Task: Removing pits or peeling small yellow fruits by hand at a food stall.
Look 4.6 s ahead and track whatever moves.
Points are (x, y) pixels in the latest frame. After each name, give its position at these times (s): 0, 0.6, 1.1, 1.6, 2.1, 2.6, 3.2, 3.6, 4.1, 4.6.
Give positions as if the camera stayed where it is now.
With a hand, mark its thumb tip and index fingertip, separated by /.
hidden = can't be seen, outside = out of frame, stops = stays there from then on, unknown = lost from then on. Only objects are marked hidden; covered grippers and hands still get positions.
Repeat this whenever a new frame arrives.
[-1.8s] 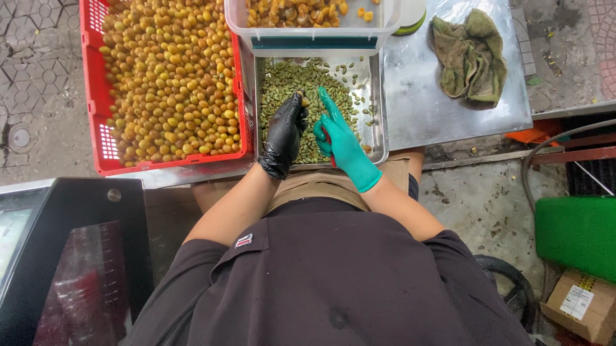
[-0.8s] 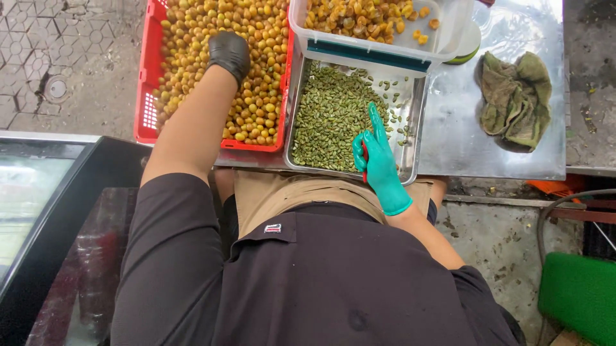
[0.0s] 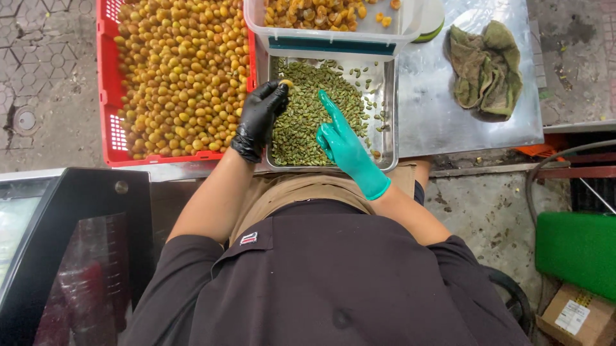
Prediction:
small red-handled knife: (342, 125) (338, 113) (340, 112) (354, 116) (340, 121) (341, 124) (330, 145) (334, 144) (340, 139) (335, 133)
small yellow fruit: (286, 85) (320, 94) (319, 86) hidden hidden hidden hidden hidden hidden hidden
small yellow fruit: hidden hidden hidden hidden hidden hidden (309, 112) (321, 120) (313, 113) (312, 115)
left hand: (284, 88)/(289, 85) (314, 97)/(318, 93) (317, 91)/(320, 82) (238, 26)/(236, 20) (225, 75)/(224, 65) (243, 69)/(241, 61) (307, 118)/(307, 108) (320, 127)/(317, 116) (315, 119)/(312, 111) (316, 119)/(311, 117)
right hand: (324, 126)/(323, 94) (335, 121)/(347, 88) (339, 119)/(352, 85) (349, 124)/(362, 94) (339, 128)/(350, 96) (341, 132)/(351, 102) (327, 136)/(316, 102) (331, 134)/(319, 107) (340, 133)/(333, 100) (334, 139)/(340, 101)

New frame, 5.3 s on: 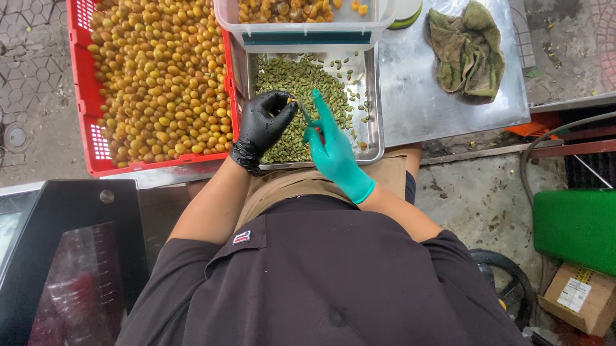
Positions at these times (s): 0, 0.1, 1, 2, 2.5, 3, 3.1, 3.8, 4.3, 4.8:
small red-handled knife: (311, 123) (312, 123) (339, 116) hidden hidden hidden hidden (304, 151) (370, 117) (415, 146)
small yellow fruit: hidden hidden hidden hidden hidden hidden hidden (284, 184) (322, 99) (323, 95)
left hand: (293, 103)/(291, 103) (293, 103)/(292, 102) (218, 40)/(222, 28) (182, 104)/(130, 82) (133, 57)/(128, 49) (188, 102)/(177, 101) (189, 99)/(173, 99) (246, 101)/(248, 92) (291, 128)/(296, 119) (367, 80)/(370, 79)
right hand: (312, 130)/(320, 93) (311, 130)/(317, 93) (335, 122)/(351, 90) (321, 129)/(329, 93) (324, 132)/(331, 96) (320, 133)/(328, 98) (320, 133)/(327, 98) (295, 130)/(285, 100) (372, 101)/(370, 82) (415, 138)/(427, 108)

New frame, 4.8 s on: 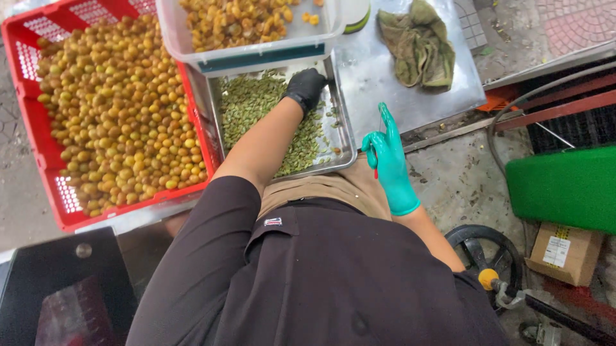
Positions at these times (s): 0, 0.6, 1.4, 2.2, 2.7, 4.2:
small red-handled knife: (376, 146) (304, 139) (287, 151) (284, 137) (283, 129) hidden
small yellow fruit: (277, 112) (277, 107) (266, 117) (255, 106) (257, 111) hidden
left hand: (323, 85)/(326, 84) (273, 114)/(279, 96) (263, 125)/(257, 103) (254, 113)/(253, 101) (258, 115)/(246, 98) (160, 117)/(159, 112)
right hand: (375, 139)/(382, 108) (302, 133)/(289, 101) (282, 140)/(268, 110) (281, 135)/(276, 101) (285, 135)/(282, 99) (292, 141)/(289, 110)

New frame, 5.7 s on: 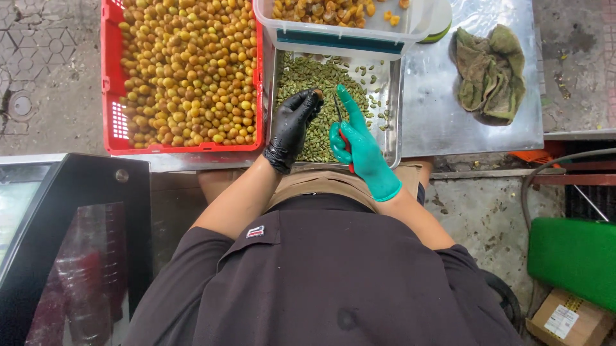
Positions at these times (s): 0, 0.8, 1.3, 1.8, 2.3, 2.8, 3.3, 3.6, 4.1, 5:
small red-handled knife: (343, 131) (340, 118) (339, 116) (355, 119) (338, 123) (335, 124) hidden hidden hidden hidden
small yellow fruit: hidden hidden hidden hidden hidden (305, 101) (319, 100) (319, 101) hidden hidden
right hand: (342, 124)/(341, 90) (338, 124)/(346, 89) (338, 122)/(346, 87) (352, 127)/(364, 93) (337, 130)/(344, 97) (337, 132)/(341, 98) (339, 129)/(341, 97) (343, 127)/(347, 97) (343, 132)/(348, 100) (323, 137)/(324, 105)

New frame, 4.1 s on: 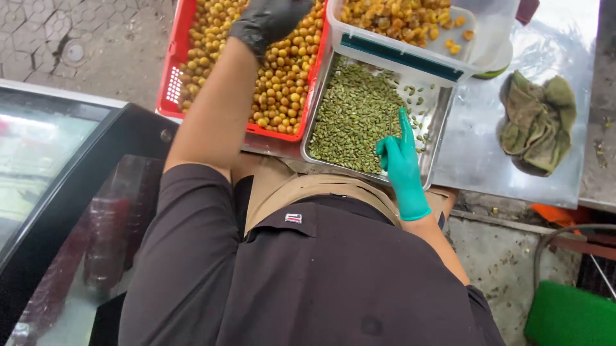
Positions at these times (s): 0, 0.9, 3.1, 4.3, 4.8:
small red-handled knife: hidden hidden (393, 147) (376, 150) (380, 138)
small yellow fruit: hidden hidden hidden (321, 76) (367, 98)
right hand: (387, 140)/(400, 111) (369, 140)/(377, 110) (397, 135)/(405, 110) (378, 137)/(381, 109) (381, 134)/(387, 106)

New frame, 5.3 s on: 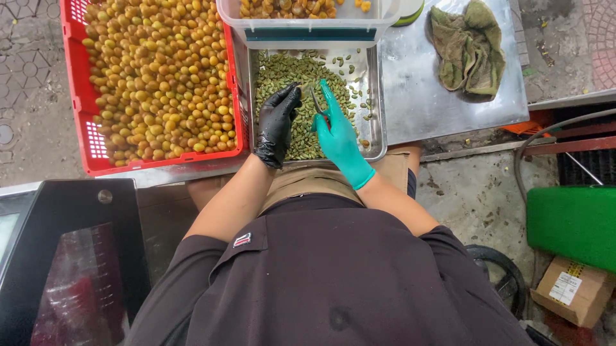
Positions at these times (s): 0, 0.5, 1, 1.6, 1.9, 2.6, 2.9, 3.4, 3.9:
small red-handled knife: (320, 111) (318, 111) (324, 111) (322, 115) (322, 112) (339, 112) (330, 124) hidden hidden
small yellow fruit: (297, 87) (297, 90) (300, 97) (299, 104) (297, 102) hidden hidden hidden hidden
left hand: (296, 94)/(297, 85) (296, 95)/(296, 86) (297, 101)/(301, 91) (299, 104)/(294, 82) (292, 100)/(297, 85) outside/(188, 4) (144, 76)/(147, 69) (164, 86)/(156, 82) (140, 72)/(136, 79)
right hand: (317, 118)/(323, 83) (317, 118)/(327, 81) (320, 118)/(325, 85) (320, 121)/(321, 87) (322, 117)/(323, 83) (337, 121)/(348, 86) (321, 127)/(331, 92) (331, 120)/(337, 92) (294, 131)/(285, 122)

